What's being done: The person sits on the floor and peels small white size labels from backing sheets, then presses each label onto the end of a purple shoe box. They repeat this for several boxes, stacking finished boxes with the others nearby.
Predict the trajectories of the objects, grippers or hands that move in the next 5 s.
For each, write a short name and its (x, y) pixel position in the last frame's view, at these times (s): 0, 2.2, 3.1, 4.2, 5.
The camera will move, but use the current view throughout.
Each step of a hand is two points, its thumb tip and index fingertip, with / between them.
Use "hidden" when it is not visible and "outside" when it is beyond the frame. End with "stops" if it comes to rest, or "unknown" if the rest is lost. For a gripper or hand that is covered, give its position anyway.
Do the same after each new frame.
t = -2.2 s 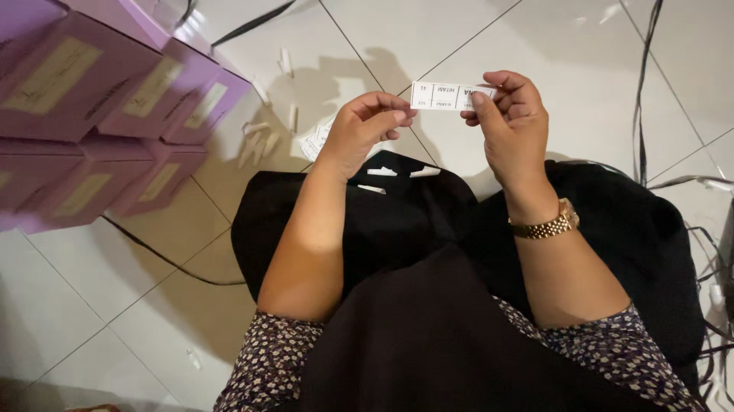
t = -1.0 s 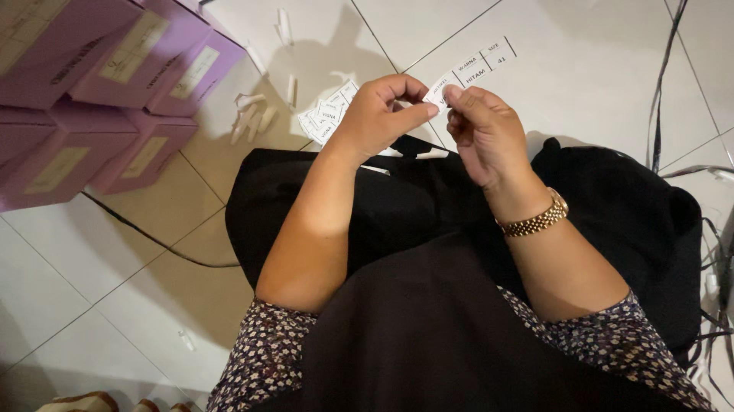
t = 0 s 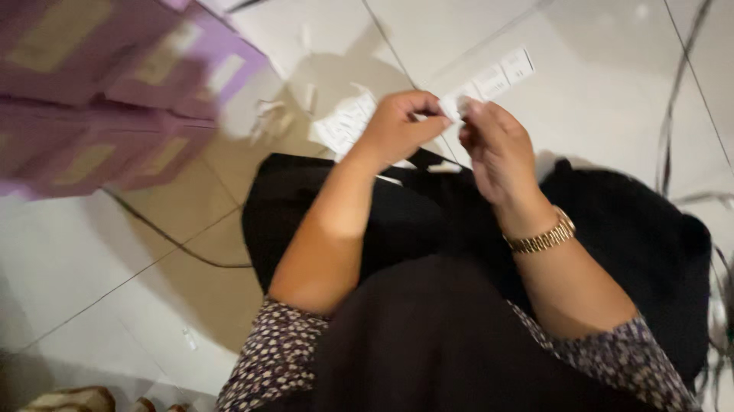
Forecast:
white size 41 label: (486, 84) (265, 68) (308, 77) (530, 133) (497, 153)
purple shoe box: hidden hidden (505, 170) (609, 204) (609, 204)
left hand: (445, 122)/(442, 122) (273, 69)/(279, 75) (306, 101)/(306, 98) (483, 178)/(488, 173) (490, 196)/(486, 189)

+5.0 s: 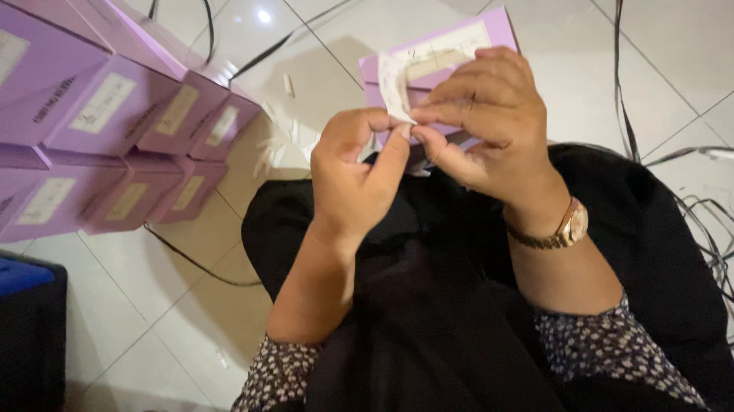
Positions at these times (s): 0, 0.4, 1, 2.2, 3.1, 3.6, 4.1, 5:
white size 41 label: (395, 88) (391, 96) (508, 81) (441, 78) (458, 71) (454, 47) (448, 138) (437, 143)
purple shoe box: (438, 74) (438, 74) (438, 74) (438, 74) (438, 74) (438, 74) (422, 155) (409, 160)
white label backing strip: hidden hidden (410, 142) (445, 238) stops
left hand: (403, 131)/(397, 125) (411, 135)/(404, 129) (377, 173)/(373, 168) (454, 111)/(445, 109) (402, 92)/(392, 92) (400, 46)/(394, 46) (406, 144)/(394, 137) (400, 157)/(383, 131)
right hand: (417, 133)/(421, 119) (422, 139)/(421, 122) (583, 52)/(569, 82) (456, 113)/(467, 110) (527, 47)/(537, 49) (506, 2)/(510, 14) (496, 106)/(505, 110) (476, 113)/(487, 114)

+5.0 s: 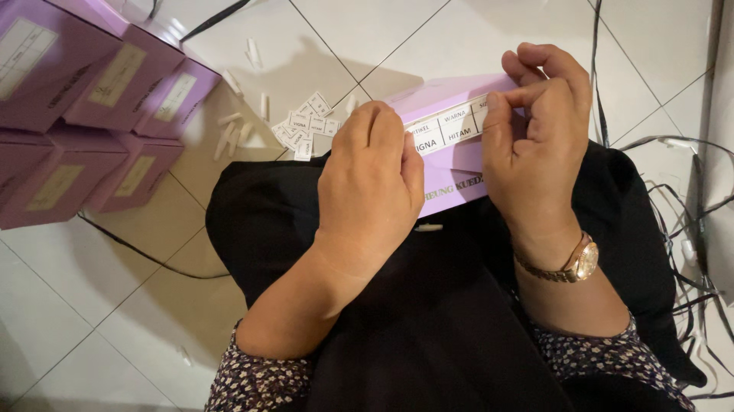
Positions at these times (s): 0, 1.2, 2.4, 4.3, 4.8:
purple shoe box: (451, 149) (465, 146) (460, 166) hidden hidden
left hand: (409, 142)/(392, 110) (414, 141)/(395, 127) (397, 134)/(397, 111) (309, 38)/(311, 40) (318, 41)/(322, 43)
right hand: (495, 94)/(509, 96) (496, 98)/(550, 42) (497, 96)/(494, 67) unknown

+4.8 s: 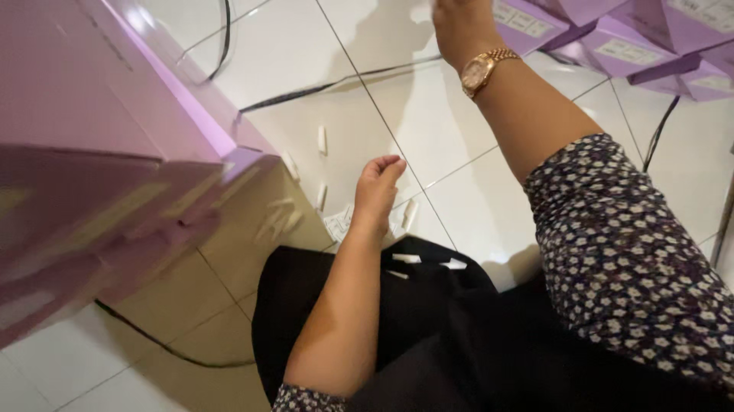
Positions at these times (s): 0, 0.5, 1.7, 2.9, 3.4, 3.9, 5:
purple shoe box: (69, 137) (69, 137) (68, 140) (586, 277) (567, 250) (550, 282) outside
left hand: (401, 163)/(398, 160) (404, 164)/(402, 159) (340, 127)/(354, 118) (340, 158)/(342, 142) (358, 199)/(348, 187) (357, 225)/(328, 197) outside

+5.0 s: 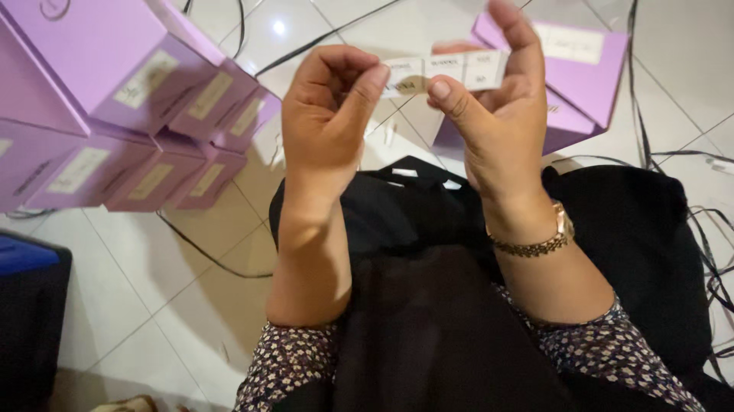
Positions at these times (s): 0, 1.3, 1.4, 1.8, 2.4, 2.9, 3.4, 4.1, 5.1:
white size 40 label: (442, 73) (503, 77) (504, 76) (492, 78) (445, 100) (530, 76) (567, 54) (529, 74) (456, 115)
white label backing strip: hidden hidden hidden hidden hidden (405, 115) (421, 135) (438, 158) (438, 158)
left hand: (377, 71)/(371, 64) (450, 136)/(453, 129) (455, 137)/(457, 129) (448, 122)/(452, 116) (433, 129)/(430, 118) (384, 125)/(380, 120) (332, 136)/(316, 127) (421, 178)/(419, 149) (417, 134)/(412, 132)
right hand: (438, 84)/(491, 17) (496, 75)/(562, 7) (496, 77)/(563, 9) (487, 78)/(561, 9) (447, 128)/(451, 113) (589, 75)/(576, 87) (618, 55)/(606, 60) (558, 73)/(555, 76) (510, 98)/(543, 50)

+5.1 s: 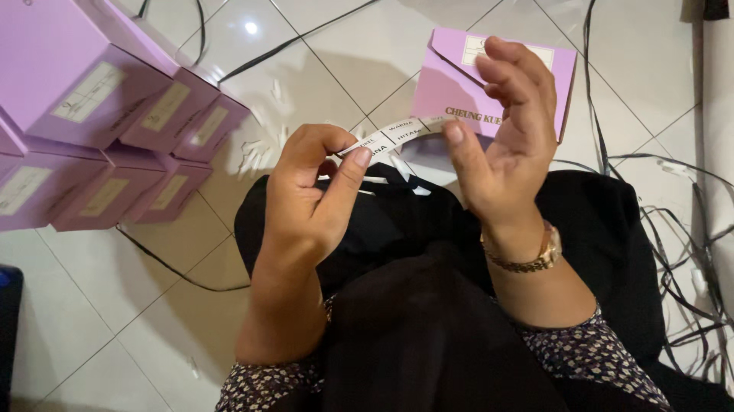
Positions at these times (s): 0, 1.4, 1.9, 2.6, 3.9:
white size 40 label: (396, 135) (518, 47) (484, 120) (479, 118) (466, 118)
purple shoe box: (493, 87) (493, 87) (478, 140) (474, 143) (456, 144)
left hand: (359, 154)/(355, 152) (467, 32)/outside (443, 110)/(435, 72) (439, 110)/(428, 80) (438, 120)/(414, 85)
right hand: (444, 119)/(475, 73) (579, 50)/(587, 47) (536, 118)/(543, 120) (528, 111)/(535, 116) (518, 107)/(529, 99)

